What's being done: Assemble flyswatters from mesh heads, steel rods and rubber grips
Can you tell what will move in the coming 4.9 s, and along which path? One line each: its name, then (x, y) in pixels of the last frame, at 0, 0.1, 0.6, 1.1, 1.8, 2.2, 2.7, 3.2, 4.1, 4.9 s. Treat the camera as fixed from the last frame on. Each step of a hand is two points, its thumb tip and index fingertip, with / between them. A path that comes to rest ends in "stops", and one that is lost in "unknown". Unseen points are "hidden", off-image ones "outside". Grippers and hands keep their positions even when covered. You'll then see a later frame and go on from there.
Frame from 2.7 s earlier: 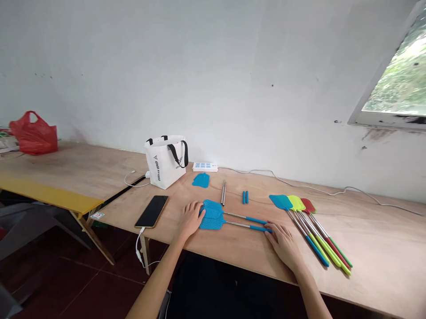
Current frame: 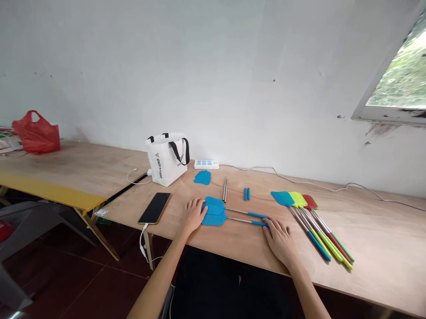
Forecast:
left hand: (206, 207)/(205, 202) (206, 206)/(205, 203) (206, 204)/(206, 204) (206, 205)/(206, 206) (206, 206)/(206, 205) (206, 206)/(206, 205) (206, 206)/(205, 205) (206, 206)/(206, 205) (205, 204)/(205, 204) (215, 201)/(213, 193)
right hand: (267, 227)/(263, 220) (267, 227)/(262, 220) (267, 228)/(266, 217) (266, 228)/(266, 216) (265, 227)/(264, 216) (265, 227)/(263, 217) (265, 228)/(262, 218) (256, 228)/(253, 224) (259, 225)/(263, 216) (263, 222)/(262, 221)

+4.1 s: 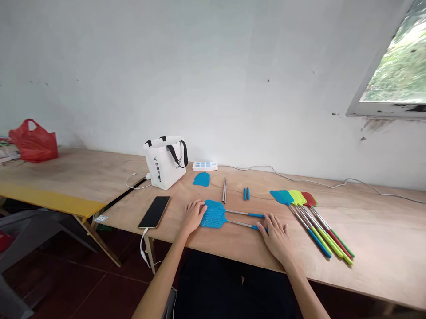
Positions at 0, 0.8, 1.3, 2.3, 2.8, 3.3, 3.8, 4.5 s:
blue telescopic flyswatter: (236, 213) (241, 211) (237, 209) (238, 214) (233, 215) (225, 205) (213, 202) (217, 204)
left hand: (205, 206)/(206, 205) (215, 202)/(212, 194) (226, 201)/(229, 206) (239, 211)/(242, 212) (233, 206)/(237, 214) (214, 195)/(220, 199) (189, 187)/(193, 194) (152, 182)/(164, 184)
right hand: (259, 224)/(263, 215) (263, 221)/(262, 220) (252, 224)/(247, 220) (246, 227)/(239, 222) (240, 233)/(238, 239) (250, 229)/(249, 237) (265, 225)/(264, 233) (287, 223)/(289, 227)

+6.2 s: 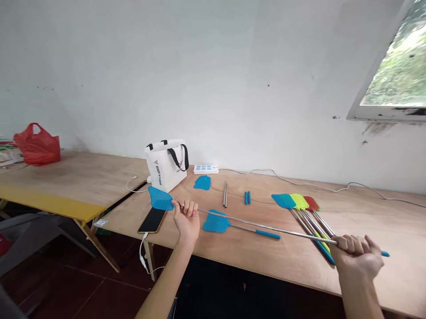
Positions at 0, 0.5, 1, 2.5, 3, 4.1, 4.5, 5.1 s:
blue telescopic flyswatter: (265, 227) (255, 224) (257, 230) (237, 226) (239, 233) (246, 230) (249, 229) (257, 230)
left hand: (172, 199)/(182, 208) (169, 197)/(177, 203) (168, 199)/(177, 213) (208, 208)/(220, 227) (217, 212)/(228, 230) (218, 204)/(223, 220) (203, 206)/(216, 223) (172, 196)/(182, 210)
right hand: (362, 238)/(363, 255) (368, 249)/(360, 246) (388, 253)/(372, 262) (280, 219)/(278, 242) (281, 226)/(282, 249) (297, 229)/(296, 249) (304, 230)/(294, 244) (335, 237)/(341, 252)

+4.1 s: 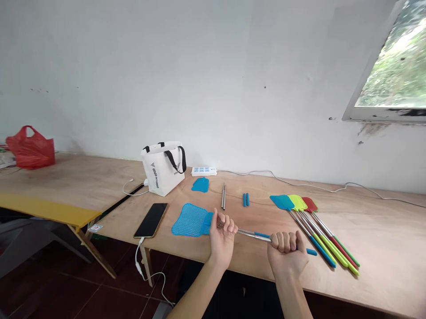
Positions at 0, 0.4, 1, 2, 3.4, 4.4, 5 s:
blue telescopic flyswatter: (244, 233) (248, 232) (256, 233) (263, 234) (243, 247) (235, 226) (237, 218)
left hand: (216, 207)/(221, 223) (200, 209)/(213, 227) (168, 199)/(179, 214) (148, 203)/(162, 217) (190, 216)/(201, 234) (224, 208)/(226, 217) (234, 217)/(233, 215)
right hand: (296, 231)/(294, 252) (303, 232)/(293, 246) (334, 238)/(340, 254) (372, 242)/(374, 256) (291, 241)/(290, 265) (264, 223)/(259, 231) (274, 219)/(273, 224)

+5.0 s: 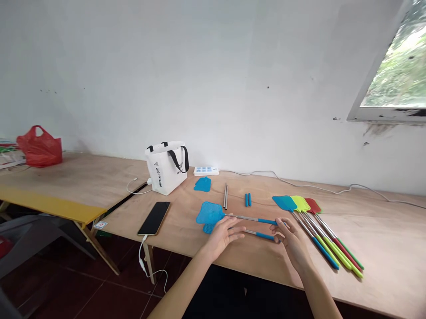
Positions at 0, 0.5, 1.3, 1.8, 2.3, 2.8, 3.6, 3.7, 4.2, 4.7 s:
blue telescopic flyswatter: (242, 230) (242, 230) (242, 230) (242, 230) (240, 242) (251, 211) (233, 216) (234, 216) (237, 221) (230, 215)
left hand: (236, 217)/(235, 215) (230, 212)/(234, 215) (241, 221)/(244, 230) (239, 234)/(237, 226) (231, 219)/(225, 233) (214, 205)/(209, 216) (227, 211)/(233, 216) (226, 211)/(232, 216) (236, 217)/(241, 223) (222, 206)/(225, 211)
right hand: (277, 219)/(276, 224) (270, 226)/(271, 237) (269, 223)/(269, 234) (274, 228)/(268, 219) (261, 241)/(259, 244) (274, 226)/(272, 224) (261, 234)/(252, 227) (261, 234)/(253, 227) (256, 235)/(251, 227) (258, 234)/(258, 242)

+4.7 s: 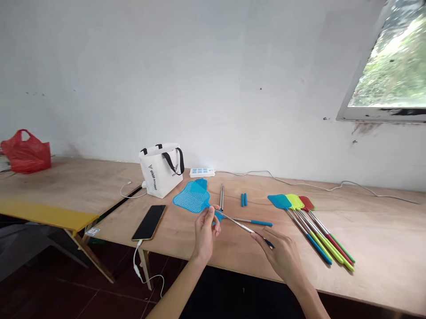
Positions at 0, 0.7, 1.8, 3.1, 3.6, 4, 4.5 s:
blue telescopic flyswatter: (225, 216) (231, 219) (240, 225) (242, 236) (228, 249) (228, 249) (237, 237)
left hand: (217, 208)/(220, 213) (201, 209)/(210, 220) (186, 202)/(183, 216) (188, 211)/(196, 229) (179, 224)/(193, 246) (178, 221)/(191, 243) (193, 211)/(202, 222)
right hand: (254, 234)/(254, 242) (278, 217)/(281, 206) (318, 231)/(325, 245) (308, 234)/(312, 249) (295, 240)/(300, 264) (294, 241)/(298, 268) (293, 233)/(296, 254)

